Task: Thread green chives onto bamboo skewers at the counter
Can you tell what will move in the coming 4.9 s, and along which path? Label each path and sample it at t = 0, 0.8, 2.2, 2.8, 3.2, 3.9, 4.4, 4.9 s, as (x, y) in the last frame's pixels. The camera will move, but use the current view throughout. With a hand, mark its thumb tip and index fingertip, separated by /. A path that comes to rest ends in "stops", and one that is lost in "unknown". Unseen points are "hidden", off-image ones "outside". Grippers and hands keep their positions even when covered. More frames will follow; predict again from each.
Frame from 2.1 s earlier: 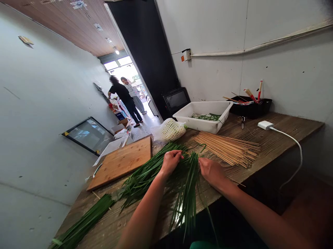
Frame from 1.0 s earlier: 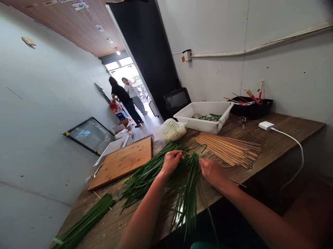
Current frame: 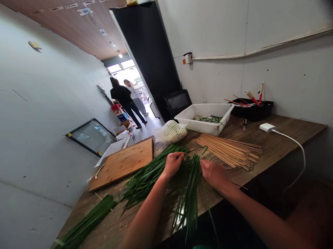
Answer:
single green chive leaf: (183, 159) (191, 161) (183, 155) (184, 156) (185, 156) (185, 156) (185, 156) (193, 162)
left hand: (184, 155)/(187, 157) (191, 159)/(196, 160) (181, 154)/(183, 150) (182, 151)/(186, 153) (184, 153)/(187, 153) (184, 153)/(187, 153) (185, 153)/(188, 153) (192, 156)/(195, 157)

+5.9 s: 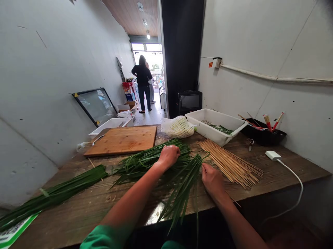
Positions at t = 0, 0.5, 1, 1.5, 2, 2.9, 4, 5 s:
left hand: (178, 155)/(179, 155) (183, 153)/(185, 151) (186, 152)/(186, 153) (184, 151)/(185, 151) (186, 153)/(188, 155) (186, 152)/(188, 155) (187, 153)/(190, 153) (180, 159)/(179, 157)

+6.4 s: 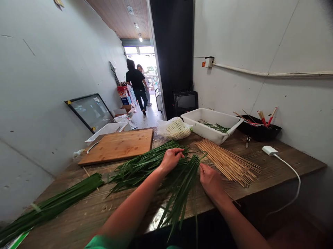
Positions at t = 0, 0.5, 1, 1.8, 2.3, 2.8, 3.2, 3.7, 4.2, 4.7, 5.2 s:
left hand: (182, 153)/(185, 151) (184, 153)/(185, 154) (183, 153)/(186, 154) (184, 154)/(186, 154) (182, 153)/(182, 154) (178, 161)/(178, 161) (178, 157)/(180, 159) (173, 161)/(176, 162) (175, 156)/(176, 157) (182, 154)/(183, 154) (180, 156)/(182, 155)

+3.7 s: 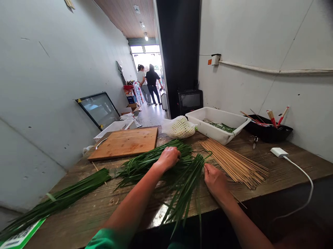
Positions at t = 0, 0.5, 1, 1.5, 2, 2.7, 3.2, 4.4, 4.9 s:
single green chive leaf: (179, 155) (180, 154) (185, 155) (184, 156) (184, 156) (186, 157) (183, 154) hidden hidden
left hand: (177, 160)/(180, 160) (179, 155)/(181, 155) (186, 153)/(187, 153) (184, 154)/(186, 154) (185, 153)/(187, 153) (186, 154)/(188, 154) (185, 152)/(186, 153) (184, 158)/(186, 157) (184, 151)/(185, 153)

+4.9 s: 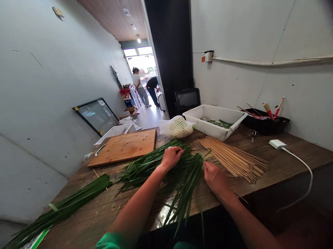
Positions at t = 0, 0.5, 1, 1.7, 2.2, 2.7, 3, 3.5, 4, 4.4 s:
single green chive leaf: (182, 154) (186, 154) (187, 155) (189, 157) hidden hidden hidden hidden hidden hidden
left hand: (182, 151)/(184, 153) (185, 153)/(189, 152) (188, 152)/(189, 153) (190, 154)/(192, 155) (183, 158)/(183, 157) (182, 155)/(184, 153) (182, 155)/(185, 155) (184, 153)/(186, 152) (186, 153)/(188, 151) (186, 153)/(189, 152)

